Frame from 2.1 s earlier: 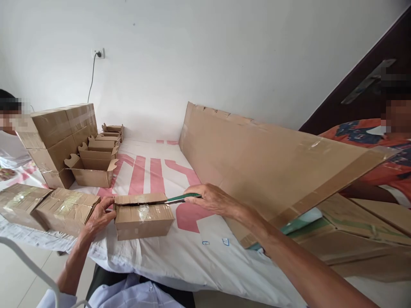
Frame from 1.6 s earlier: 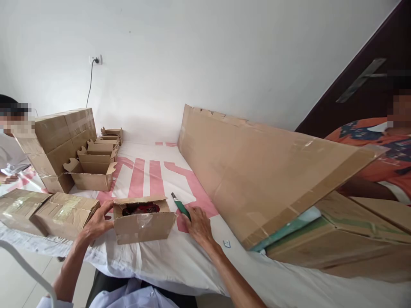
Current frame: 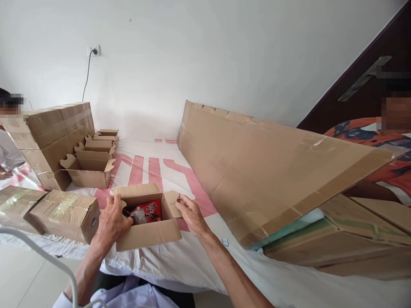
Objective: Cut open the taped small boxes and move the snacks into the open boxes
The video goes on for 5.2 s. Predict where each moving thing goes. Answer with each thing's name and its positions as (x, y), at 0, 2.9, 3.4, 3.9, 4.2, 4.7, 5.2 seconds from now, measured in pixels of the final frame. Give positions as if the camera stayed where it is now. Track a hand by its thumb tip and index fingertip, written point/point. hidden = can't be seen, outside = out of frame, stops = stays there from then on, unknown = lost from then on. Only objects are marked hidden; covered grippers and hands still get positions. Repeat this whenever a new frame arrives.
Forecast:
small taped cardboard box: (147, 219) (154, 231) (150, 224) (150, 222) stops
left hand: (126, 216)/(122, 197) (114, 188)/(106, 179) (107, 198)/(106, 191) (125, 235)/(122, 203) (125, 236)/(121, 205) (133, 236)/(127, 204) (132, 233)/(124, 200)
right hand: (175, 201)/(168, 193) (172, 213)/(168, 207) (171, 208)/(165, 203) (157, 224)/(155, 217) (157, 209)/(158, 216) (158, 207)/(159, 216) (161, 188)/(160, 197)

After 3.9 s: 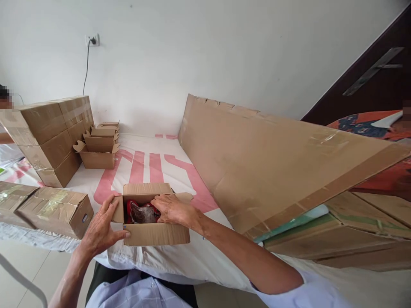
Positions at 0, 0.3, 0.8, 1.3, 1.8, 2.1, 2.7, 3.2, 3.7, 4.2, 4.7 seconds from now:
red snack packet: (144, 213) (144, 212) (144, 212) (148, 204) (145, 187) (135, 178) (135, 173) (136, 178) (138, 174) (136, 167) (136, 167)
left hand: (127, 230)/(123, 199) (127, 231)/(123, 200) (135, 231)/(129, 199) (134, 228)/(125, 195) (129, 188)/(139, 181) (137, 188)/(134, 175) (135, 181)/(131, 173) (130, 159)/(128, 165) (129, 163)/(129, 164) (129, 176)/(124, 175) (125, 176)/(121, 177)
right hand: (159, 219)/(156, 212) (158, 204)/(159, 211) (160, 201)/(160, 210) (163, 183)/(163, 192) (156, 161)/(152, 167) (153, 162)/(156, 149) (143, 175)/(137, 171) (144, 179)/(139, 178) (146, 175)/(140, 173) (143, 170)/(140, 171) (144, 169)/(141, 170)

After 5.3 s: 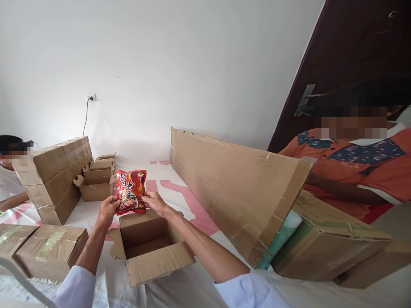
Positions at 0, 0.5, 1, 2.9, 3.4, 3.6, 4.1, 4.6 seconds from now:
small taped cardboard box: (152, 246) (152, 246) (152, 246) (152, 246) (152, 246) (152, 246) (152, 246) (158, 238)
red snack packet: (131, 192) (132, 190) (132, 186) (95, 206) (94, 207) (94, 208) (99, 197) (105, 194)
left hand: (123, 200)/(119, 201) (124, 198)/(121, 199) (125, 195)/(122, 196) (107, 212)/(100, 206) (109, 214)/(101, 209) (108, 215)/(100, 210) (107, 211)/(99, 203) unknown
right hand: (137, 198)/(137, 197) (137, 194)/(139, 195) (138, 191)/(138, 191) (140, 207)/(143, 207) (100, 203)/(103, 207) (98, 205)/(101, 205) (114, 206)/(116, 203) (162, 217)/(162, 223)

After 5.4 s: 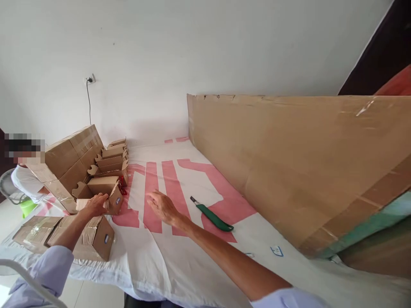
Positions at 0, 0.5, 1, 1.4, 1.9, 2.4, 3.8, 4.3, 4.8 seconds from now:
green utility knife: (213, 216) (213, 216) (213, 216) (213, 216) (208, 216) hidden (218, 229) stops
small taped cardboard box: (101, 196) (103, 186) (106, 179) (105, 180) (101, 190) stops
small taped cardboard box: (89, 238) (89, 238) (89, 238) (89, 238) (89, 238) (86, 244) (149, 236) (154, 240) (152, 236)
left hand: (105, 210)/(108, 203) (113, 194)/(112, 193) (115, 185)/(113, 184) (113, 190)/(113, 181) (75, 213)/(75, 207) (73, 238)/(75, 231) (122, 235)/(123, 228) (122, 239)/(125, 231) (121, 238)/(123, 228)
right hand: (148, 200)/(143, 199) (165, 220)/(162, 224) (166, 219)/(163, 224) (168, 220)/(164, 224) (211, 220)/(211, 219) unknown

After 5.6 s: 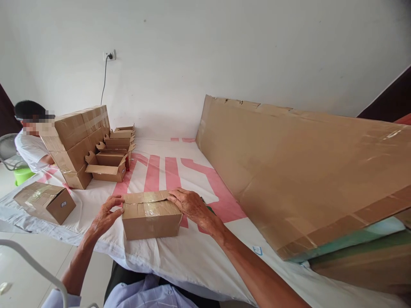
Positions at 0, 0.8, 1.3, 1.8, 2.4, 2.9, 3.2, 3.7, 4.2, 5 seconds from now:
green utility knife: (210, 210) (210, 210) (210, 210) (210, 210) (210, 210) (210, 212) (210, 213) (170, 203) (156, 197) (149, 196)
small taped cardboard box: (152, 215) (161, 224) (155, 224) (158, 222) (159, 223) (155, 220) (159, 221) (159, 221) (159, 222) (154, 218)
left hand: (125, 209)/(126, 204) (143, 236)/(139, 234) (135, 195)/(137, 195) (132, 211)/(131, 212) (134, 214)/(133, 218) (134, 217)/(137, 208) (135, 215)/(138, 207) (139, 221)/(143, 207) (137, 223)/(142, 208) (132, 219)/(138, 204)
right hand: (168, 195)/(169, 202) (164, 195)/(163, 186) (173, 217)/(169, 208) (173, 194)/(171, 200) (173, 193)/(171, 198) (189, 201)/(189, 203) (213, 220)/(214, 219) (173, 207)/(169, 210) (164, 203)/(166, 208) (157, 202)/(167, 207)

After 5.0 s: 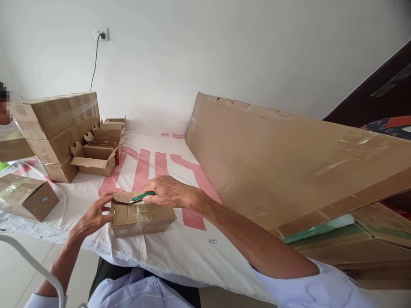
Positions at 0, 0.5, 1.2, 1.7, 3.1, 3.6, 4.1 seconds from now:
green utility knife: (143, 197) (156, 193) (166, 195) (160, 194) hidden (194, 201) (201, 212)
small taped cardboard box: (143, 214) (145, 212) (151, 213) (149, 211) (155, 215) (155, 214) (156, 210)
left hand: (119, 216)/(127, 200) (121, 212)/(128, 199) (128, 212)/(135, 198) (123, 210)/(132, 197) (129, 214)/(137, 201) (127, 214)/(136, 200) (133, 218)/(133, 189)
right hand: (147, 198)/(156, 204) (159, 195)/(167, 200) (170, 199)/(175, 205) (166, 196)/(174, 202) unknown

